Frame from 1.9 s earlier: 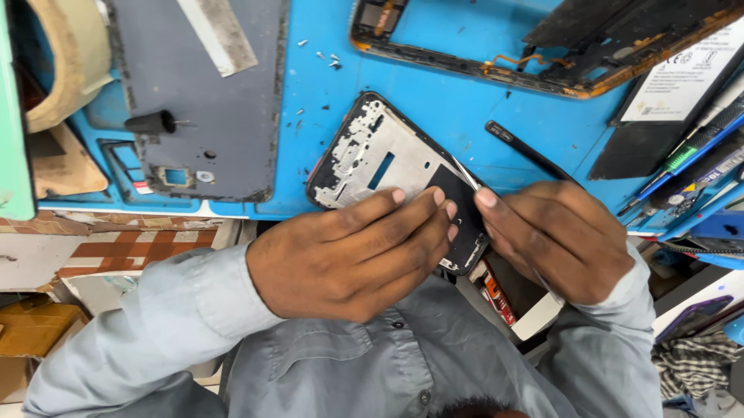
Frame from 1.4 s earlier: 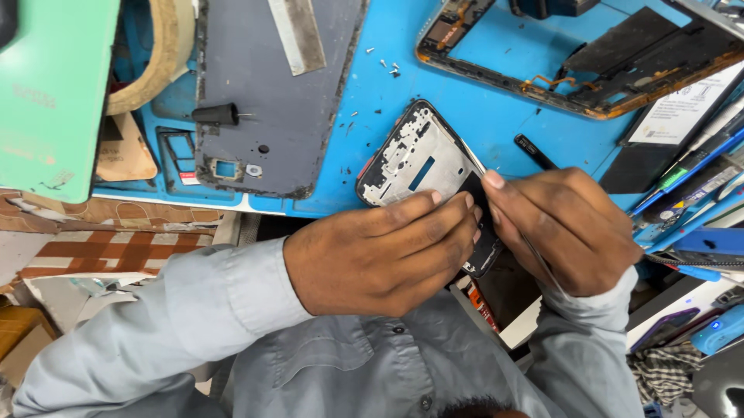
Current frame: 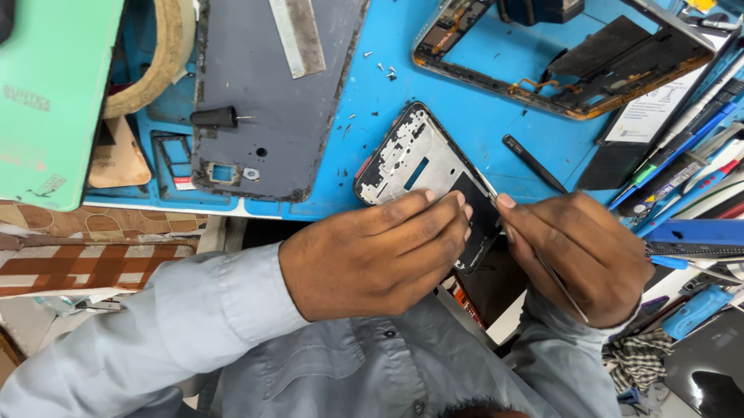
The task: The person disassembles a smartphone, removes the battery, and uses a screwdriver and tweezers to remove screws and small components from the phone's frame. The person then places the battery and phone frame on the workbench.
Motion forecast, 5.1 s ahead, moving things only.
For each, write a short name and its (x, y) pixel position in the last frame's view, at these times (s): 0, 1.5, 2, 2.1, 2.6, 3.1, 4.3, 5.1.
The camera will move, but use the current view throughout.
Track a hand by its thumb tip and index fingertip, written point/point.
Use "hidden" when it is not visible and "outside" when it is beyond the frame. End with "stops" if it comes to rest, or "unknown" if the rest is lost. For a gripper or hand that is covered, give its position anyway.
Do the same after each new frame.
silver metal tweezers: (532, 248) (542, 260) (532, 256) (545, 269) (535, 259) (500, 205) (516, 170) (523, 202)
left hand: (434, 258)/(456, 219) (432, 256)/(459, 227) (435, 253)/(458, 229) (436, 251)/(459, 229) (436, 254)/(459, 230) (435, 260)/(455, 228) stops
right hand: (490, 198)/(501, 180) (521, 241)/(525, 225) (517, 241)/(523, 230) (520, 242)/(524, 232) (515, 239)/(521, 229) (477, 184)/(477, 164) (488, 148)/(492, 124) (491, 175)/(500, 156)

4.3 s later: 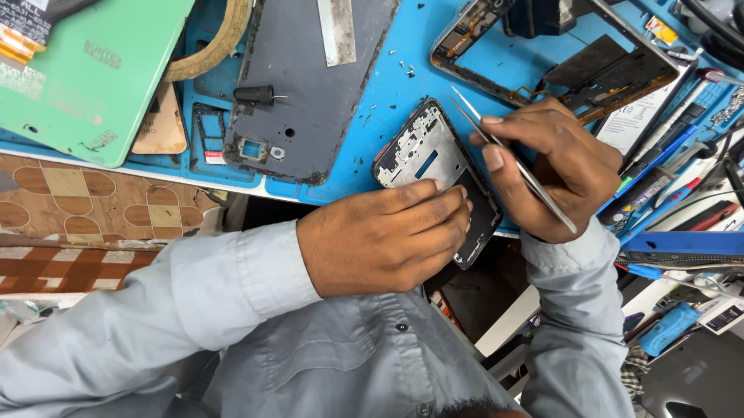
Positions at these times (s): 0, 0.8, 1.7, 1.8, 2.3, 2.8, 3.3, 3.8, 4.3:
silver metal tweezers: (514, 160) (518, 193) (491, 180) (495, 183) (497, 177) (509, 160) (489, 114) (527, 129) (516, 182)
right hand: (490, 141)/(494, 119) (489, 168)/(498, 151) (469, 153)/(475, 142) (467, 148)/(471, 135) (469, 141)/(473, 130) (474, 136)/(478, 122) (461, 104)/(441, 86) (492, 114)/(493, 81) (482, 151)/(495, 139)

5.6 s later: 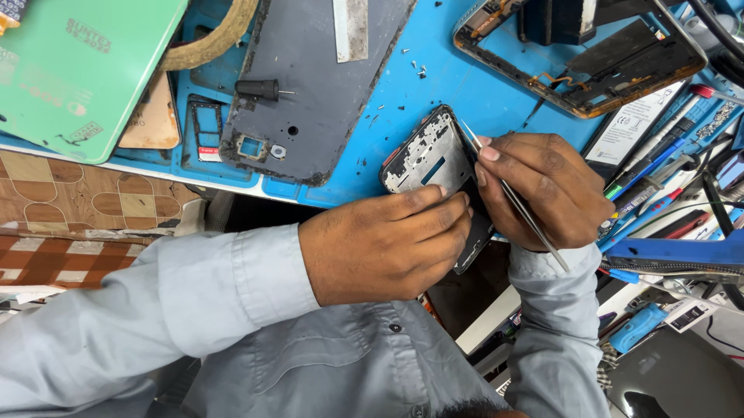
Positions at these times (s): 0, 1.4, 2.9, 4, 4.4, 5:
black and silver phone frame: (442, 188) (439, 189) (431, 189) (431, 183) stops
silver metal tweezers: (514, 196) (504, 199) (534, 284) (529, 268) (527, 266) (524, 261)
right hand: (478, 151)/(490, 149) (469, 154)/(476, 142) (505, 246)/(515, 240) (508, 240)/(520, 241) (507, 236)/(519, 239) (498, 227)/(513, 231)

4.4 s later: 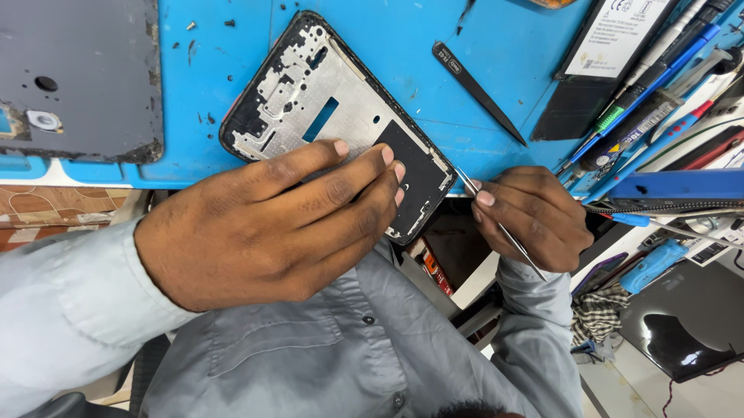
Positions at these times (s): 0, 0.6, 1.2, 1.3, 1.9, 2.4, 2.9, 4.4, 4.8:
black and silver phone frame: (338, 129) (335, 127) (335, 138) (336, 139) (336, 140) (339, 139) (341, 139) (336, 144) (340, 159)
silver metal tweezers: (499, 223) (492, 219) (493, 225) (483, 217) (453, 182) (455, 184) (460, 203) (456, 208) (463, 272)
left hand: (357, 212)/(377, 181) (354, 214)/(380, 183) (351, 215)/(375, 188) (349, 217)/(375, 193) (348, 222)/(368, 198) (344, 222)/(367, 198) (345, 221)/(368, 198) (343, 223)/(366, 200) (360, 221)/(380, 194)
right hand: (475, 188)/(487, 191) (461, 178)/(477, 183) (457, 181)/(474, 189) (453, 177)/(471, 188) (406, 130)/(424, 138) (412, 137)/(428, 144) (419, 148)/(433, 155) (412, 156)/(421, 160) (418, 252)/(439, 233)

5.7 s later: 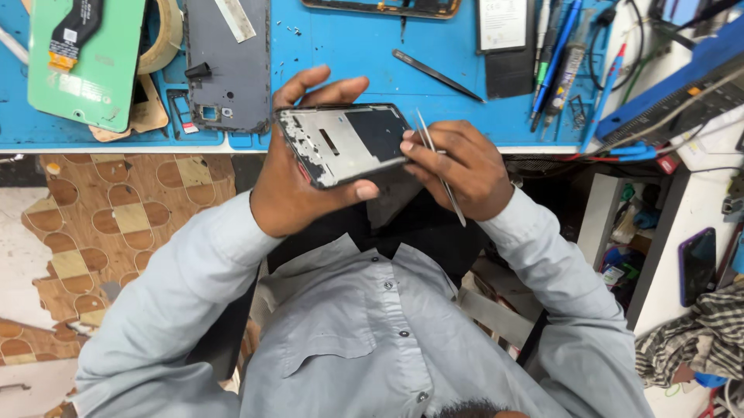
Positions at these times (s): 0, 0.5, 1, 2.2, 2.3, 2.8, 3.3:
black and silver phone frame: (345, 142) (340, 155) (346, 173) (346, 181) (345, 181) (342, 185) (330, 157)
silver metal tweezers: (441, 168) (460, 138) (466, 155) (450, 162) (447, 163) (440, 163) (449, 150)
left hand: (371, 194)/(318, 82) (361, 210)/(319, 125) (364, 232)/(322, 147) (364, 241)/(320, 160) (364, 243)/(319, 161) (357, 247)/(315, 167) (339, 222)/(298, 126)
right hand: (405, 168)/(406, 145) (430, 130)/(433, 112) (434, 147)/(440, 132) (423, 160)/(425, 132) (420, 159)/(423, 131) (417, 158)/(417, 133) (414, 140)/(429, 135)

